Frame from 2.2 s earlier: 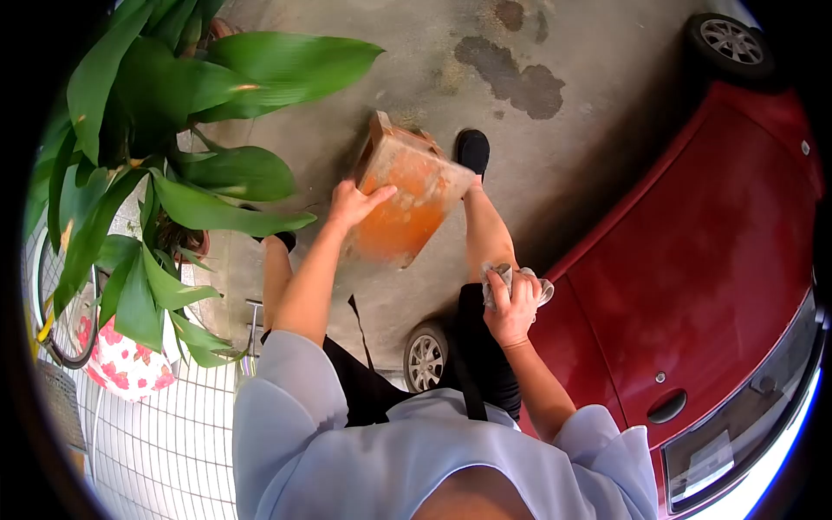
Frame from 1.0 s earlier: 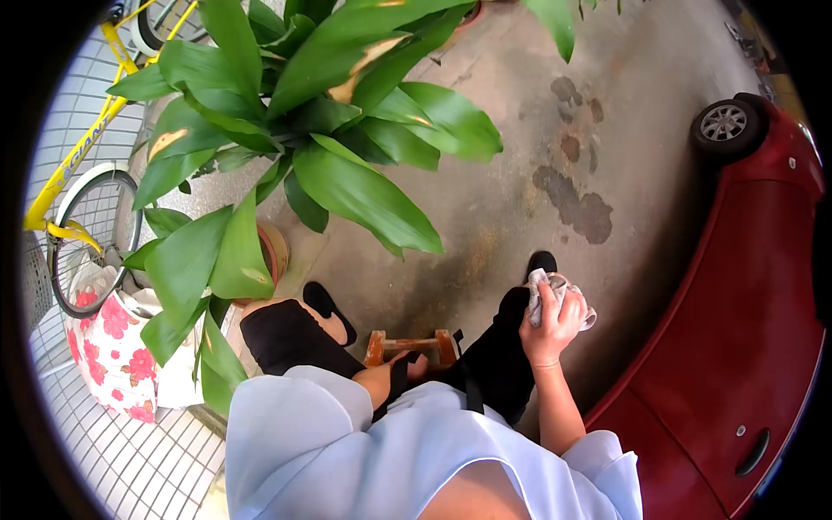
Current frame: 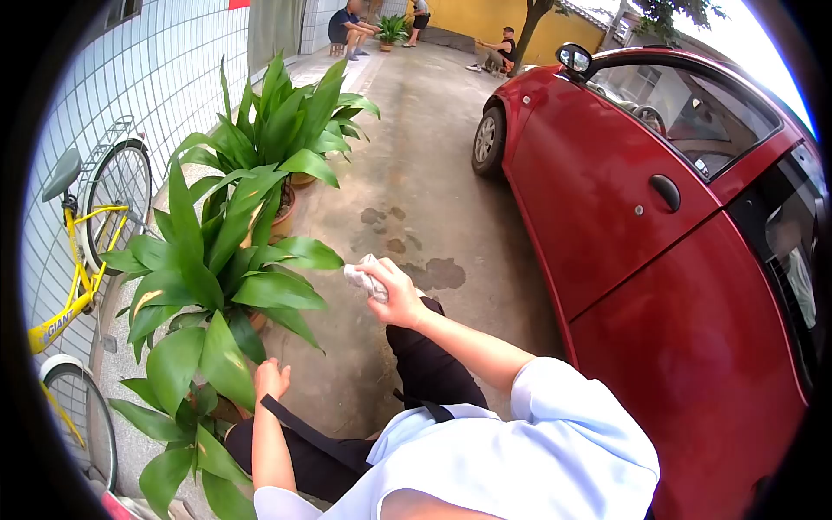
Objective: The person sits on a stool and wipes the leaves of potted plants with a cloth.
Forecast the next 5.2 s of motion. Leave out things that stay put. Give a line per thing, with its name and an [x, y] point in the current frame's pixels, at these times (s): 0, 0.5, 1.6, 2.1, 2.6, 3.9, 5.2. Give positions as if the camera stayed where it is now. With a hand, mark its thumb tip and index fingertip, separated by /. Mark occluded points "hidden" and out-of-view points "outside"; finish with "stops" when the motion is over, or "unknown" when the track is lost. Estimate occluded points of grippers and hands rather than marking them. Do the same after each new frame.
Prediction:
grey cloth: [367, 277] [353, 308] [287, 295] [279, 316] [257, 302] [289, 308] [258, 360]
left hand: [290, 370]/[279, 368] [296, 357]/[285, 357] [254, 297]/[254, 297] [248, 324]/[249, 321] [267, 329]/[268, 329] [256, 362]/[258, 356] [182, 367]/[182, 364]
right hand: [375, 295]/[361, 267] [358, 288]/[342, 283] [283, 280]/[271, 282] [264, 297]/[256, 311] [250, 315]/[248, 316] [282, 275]/[270, 275] [245, 321]/[233, 321]

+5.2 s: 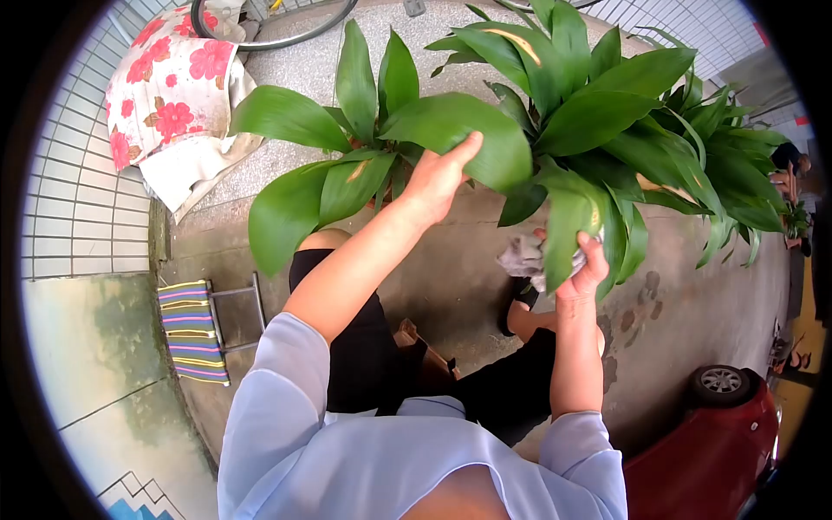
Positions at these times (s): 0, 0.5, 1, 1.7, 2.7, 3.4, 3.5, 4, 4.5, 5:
grey cloth: [526, 257] [529, 202] [415, 223] hidden [517, 306] [545, 252] [540, 247] [519, 242] [491, 189] [481, 179]
left hand: [478, 135]/[474, 126] [470, 273]/[477, 261] [458, 298]/[462, 296] [442, 290]/[452, 281] [460, 251]/[474, 238] [324, 128]/[368, 107] [277, 121]/[337, 85] [287, 147]/[285, 87] [436, 184]/[454, 152] [406, 225]/[413, 210]
right hand: [582, 235]/[569, 205] [533, 212]/[534, 183] [426, 240]/[416, 218] [408, 177]/[392, 184] [523, 311]/[493, 260] [572, 249]/[551, 218] [561, 242]/[543, 212] [533, 247]/[517, 208] [514, 189]/[506, 162] [470, 183]/[479, 163]

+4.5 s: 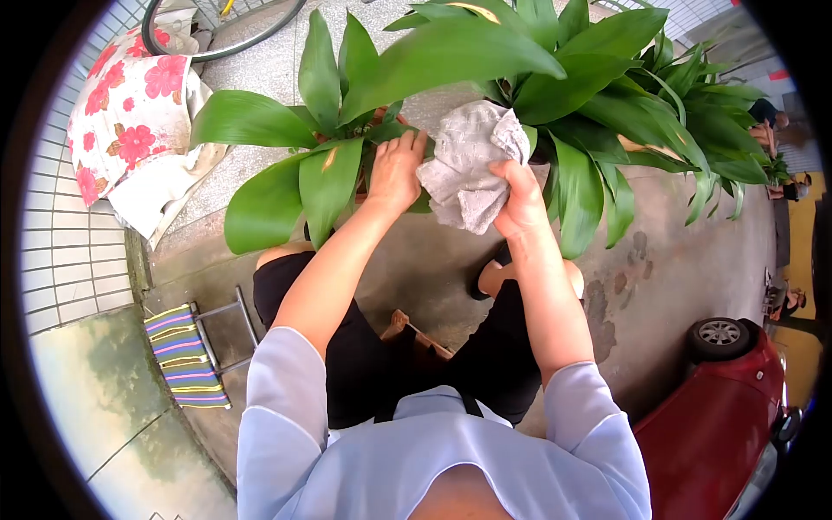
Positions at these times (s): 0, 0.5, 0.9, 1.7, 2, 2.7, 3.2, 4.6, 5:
grey cloth: [471, 165] [458, 156] [379, 149] [400, 221] [441, 234] [407, 173] [426, 240] [423, 235] [425, 233]
left hand: [410, 168]/[425, 131] [384, 214]/[390, 197] [385, 233]/[390, 215] [377, 231]/[385, 212] [394, 240]/[400, 226] [414, 240]/[420, 224] [406, 205]/[409, 209] [388, 231]/[394, 203] [397, 225]/[399, 196]
right hand: [496, 162]/[483, 135] [446, 162]/[454, 140] [374, 166]/[380, 144] [392, 202]/[385, 211] [433, 199]/[420, 215] [391, 194]/[384, 188] [418, 222]/[410, 213] [416, 218]/[418, 224] [412, 184]/[403, 201]

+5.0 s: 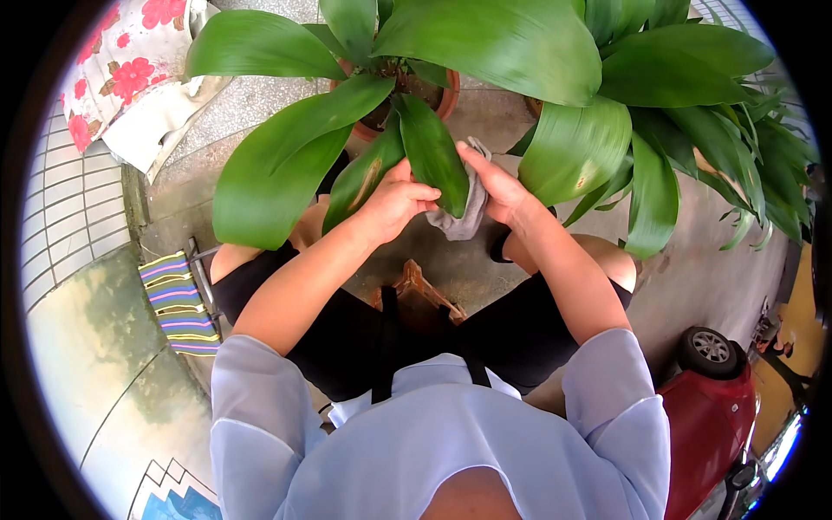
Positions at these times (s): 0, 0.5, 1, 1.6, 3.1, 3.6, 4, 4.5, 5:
grey cloth: [465, 201] [443, 116] [444, 133] [407, 124] [491, 148] [424, 122] [420, 130] [458, 194] [501, 224]
left hand: [435, 190]/[441, 153] [433, 200]/[428, 163] [419, 192]/[418, 167] [438, 190]/[442, 173] [431, 197]/[437, 152] [427, 198]/[436, 164] [420, 199]/[429, 173] [426, 210]/[437, 209] [444, 213]/[457, 206]
right hand: [461, 143]/[443, 157] [421, 132]/[412, 137] [420, 146]/[412, 135] [407, 144]/[409, 128] [492, 110]/[484, 117] [415, 100]/[402, 106] [404, 126]/[403, 117] [444, 174]/[437, 161] [491, 209]/[487, 199]

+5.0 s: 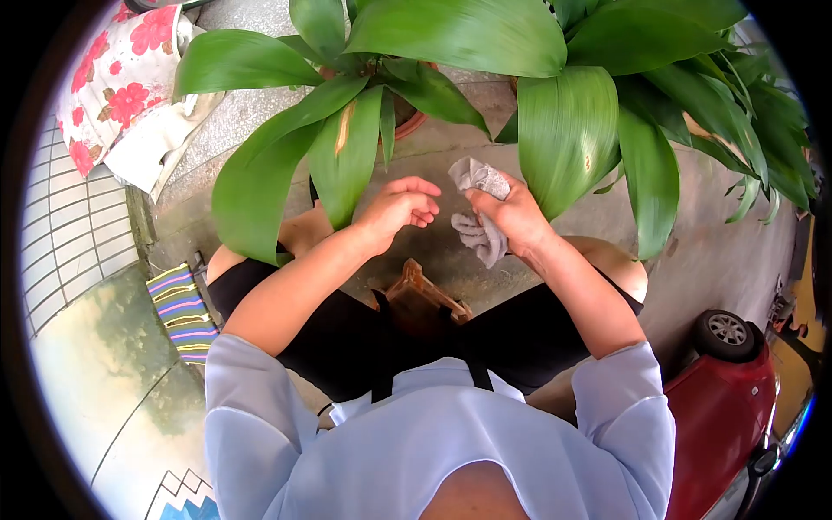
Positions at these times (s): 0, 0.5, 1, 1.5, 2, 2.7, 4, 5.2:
grey cloth: [481, 208] [494, 192] [471, 195] [471, 200] [468, 149] [456, 237] [465, 207] [405, 308]
left hand: [425, 203]/[438, 195] [426, 93]/[437, 121] [438, 131]/[442, 120] [443, 145]/[445, 132] [429, 146]/[433, 131] [410, 130]/[417, 130] [440, 194]/[457, 168] [438, 382]/[458, 369]
right hand: [469, 193]/[465, 184] [493, 154]/[489, 157] [494, 130]/[459, 146] [458, 174]/[455, 173] [458, 181]/[459, 138] [473, 250]/[451, 231] [484, 203]/[483, 163] [398, 260]/[383, 246]

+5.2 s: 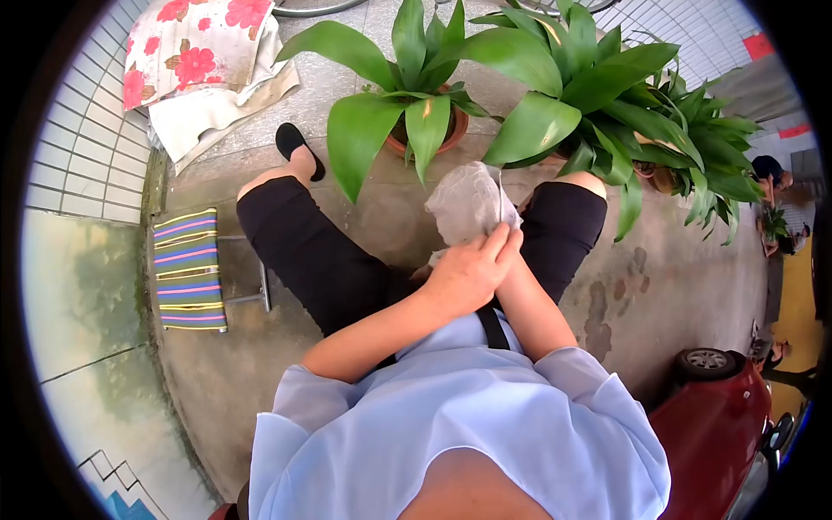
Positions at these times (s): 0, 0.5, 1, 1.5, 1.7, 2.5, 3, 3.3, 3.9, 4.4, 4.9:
grey cloth: [471, 204] [434, 204] [429, 211] [400, 209] [392, 210] [406, 156] [395, 100] [391, 110] [420, 147] [445, 182] [432, 193]
left hand: [493, 267]/[517, 233] [418, 248]/[416, 240] [368, 164]/[386, 161] [320, 181]/[338, 161] [314, 193]/[333, 171] [337, 112]/[356, 101] [389, 95]/[398, 102] [389, 107]/[402, 112] [405, 97]/[411, 109] [415, 115]/[417, 124] [406, 166]/[407, 171]
right hand: [464, 180]/[451, 175] [411, 174]/[397, 174] [436, 184]/[420, 185] [419, 204]/[404, 207] [431, 192]/[405, 191] [435, 126]/[403, 124] unknown

